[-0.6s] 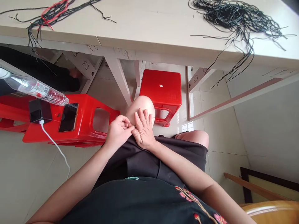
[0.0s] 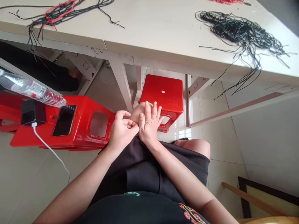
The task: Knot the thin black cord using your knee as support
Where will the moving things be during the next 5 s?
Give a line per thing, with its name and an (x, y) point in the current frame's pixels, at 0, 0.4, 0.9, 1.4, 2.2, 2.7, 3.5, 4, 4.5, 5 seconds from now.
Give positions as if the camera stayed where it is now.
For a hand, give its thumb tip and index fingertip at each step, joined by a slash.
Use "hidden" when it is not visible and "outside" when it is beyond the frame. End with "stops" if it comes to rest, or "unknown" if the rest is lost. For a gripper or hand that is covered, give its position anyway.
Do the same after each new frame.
thin black cord: (138, 124) (137, 120) (135, 112) (135, 112) (134, 115) (134, 117) (129, 120) (126, 125) (124, 124) (123, 124)
left hand: (140, 124)/(130, 116) (137, 122)/(129, 112) (134, 116)/(128, 107) (136, 115)/(129, 107) (131, 116)/(132, 110) (133, 120)/(133, 115) (127, 124)/(127, 117) (120, 121)/(123, 122) (116, 125)/(116, 122) (114, 122)/(115, 122)
right hand: (142, 113)/(146, 101) (140, 105)/(146, 94) (139, 97)/(139, 101) (136, 95)/(139, 105) (138, 96)/(141, 107) (138, 97)/(141, 108) (139, 99)/(140, 107) (139, 100)/(140, 104) stops

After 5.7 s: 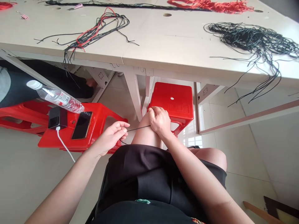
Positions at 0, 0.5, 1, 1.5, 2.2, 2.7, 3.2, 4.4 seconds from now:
thin black cord: (135, 129) (146, 126) (146, 125) (149, 127) (153, 130) (148, 142) (147, 141) (148, 137)
left hand: (127, 130)/(129, 128) (149, 130)/(146, 124) (149, 125)/(150, 121) (149, 125)/(149, 121) (147, 129)/(143, 127) (147, 143)/(145, 142) (146, 141)/(144, 141) (146, 137)/(143, 135)
right hand: (151, 109)/(150, 110) (149, 108)/(149, 111) (151, 106)/(149, 112) (151, 107)/(148, 111) (156, 157)/(158, 159) (154, 145)/(149, 141) (151, 140)/(149, 142) (152, 139)/(150, 141)

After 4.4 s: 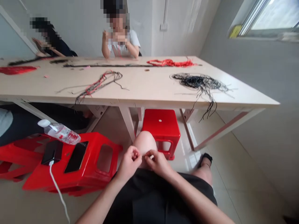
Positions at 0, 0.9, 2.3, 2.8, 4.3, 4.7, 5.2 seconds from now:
thin black cord: (143, 156) (144, 156) (145, 155) (147, 150) (147, 154) hidden hidden
left hand: (141, 156)/(138, 155) (142, 157)/(140, 155) (142, 157)/(139, 155) (145, 151)/(142, 147) (145, 156)/(141, 153) (146, 149)/(143, 146) (145, 146)/(142, 140)
right hand: (146, 158)/(145, 160) (147, 154)/(146, 154) (146, 168)/(147, 154) (145, 155)/(149, 140) (152, 152)/(154, 140) (150, 138)/(153, 130) (151, 131)/(155, 123)

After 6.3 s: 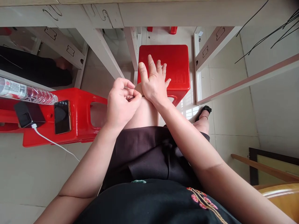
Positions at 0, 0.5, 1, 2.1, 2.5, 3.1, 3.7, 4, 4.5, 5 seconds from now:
thin black cord: (143, 96) (141, 97) (134, 98) (132, 104) (125, 112) (125, 111) (131, 104) (140, 100) hidden hidden
left hand: (139, 96)/(133, 90) (139, 99)/(138, 92) (132, 101)/(130, 93) (127, 106)/(128, 98) (114, 113)/(118, 109) (115, 117)/(116, 113) (136, 109)/(133, 99) (140, 102)/(142, 96) (133, 101)/(139, 96) (132, 103)/(135, 99)
right hand: (140, 63)/(149, 53) (140, 64)/(148, 54) (139, 64)/(147, 56) (138, 69)/(145, 60) (138, 69)/(146, 61) (138, 69)/(145, 61) (137, 69)/(145, 62) (138, 70)/(146, 64) (134, 72)/(141, 68) (133, 74)/(138, 73)

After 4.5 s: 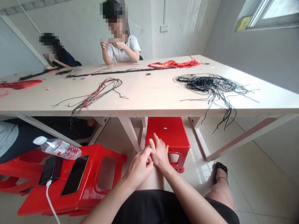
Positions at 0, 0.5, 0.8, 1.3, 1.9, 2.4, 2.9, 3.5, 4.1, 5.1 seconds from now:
thin black cord: hidden hidden hidden hidden hidden hidden (154, 172) (149, 188) (146, 184) (144, 181)
left hand: (149, 161)/(154, 158) (148, 163)/(151, 160) (147, 165)/(152, 163) (148, 164)/(151, 161) (150, 164)/(151, 157) (153, 162)/(154, 156) (149, 171)/(143, 168) (147, 187)/(145, 187) (144, 187)/(142, 186) (138, 183)/(138, 181)
right hand: (150, 140)/(154, 134) (149, 141)/(152, 137) (149, 141)/(151, 138) (149, 140)/(148, 140) (156, 139)/(152, 139) (159, 137)/(151, 139) (164, 197)/(165, 201) (151, 189)/(148, 192) (149, 183)/(147, 186) (152, 222)/(161, 220)

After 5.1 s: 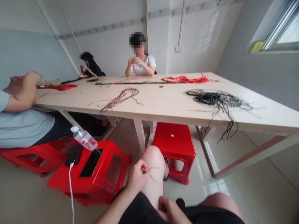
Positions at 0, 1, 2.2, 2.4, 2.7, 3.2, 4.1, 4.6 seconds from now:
thin black cord: (151, 171) (155, 170) hidden hidden hidden (156, 155) stops
left hand: (146, 172)/(146, 170) (152, 173)/(150, 170) (153, 160)/(151, 151) (154, 159)/(152, 150) (154, 155)/(151, 149) (155, 154)/(153, 148) (153, 156)/(155, 151) (152, 156)/(156, 152)
right hand: (155, 207)/(163, 209) (155, 173)/(160, 157) (160, 142)/(164, 136) (159, 141)/(163, 135) (160, 138)/(165, 133) (158, 137)/(163, 134) (160, 139)/(164, 133) (159, 139)/(163, 134)

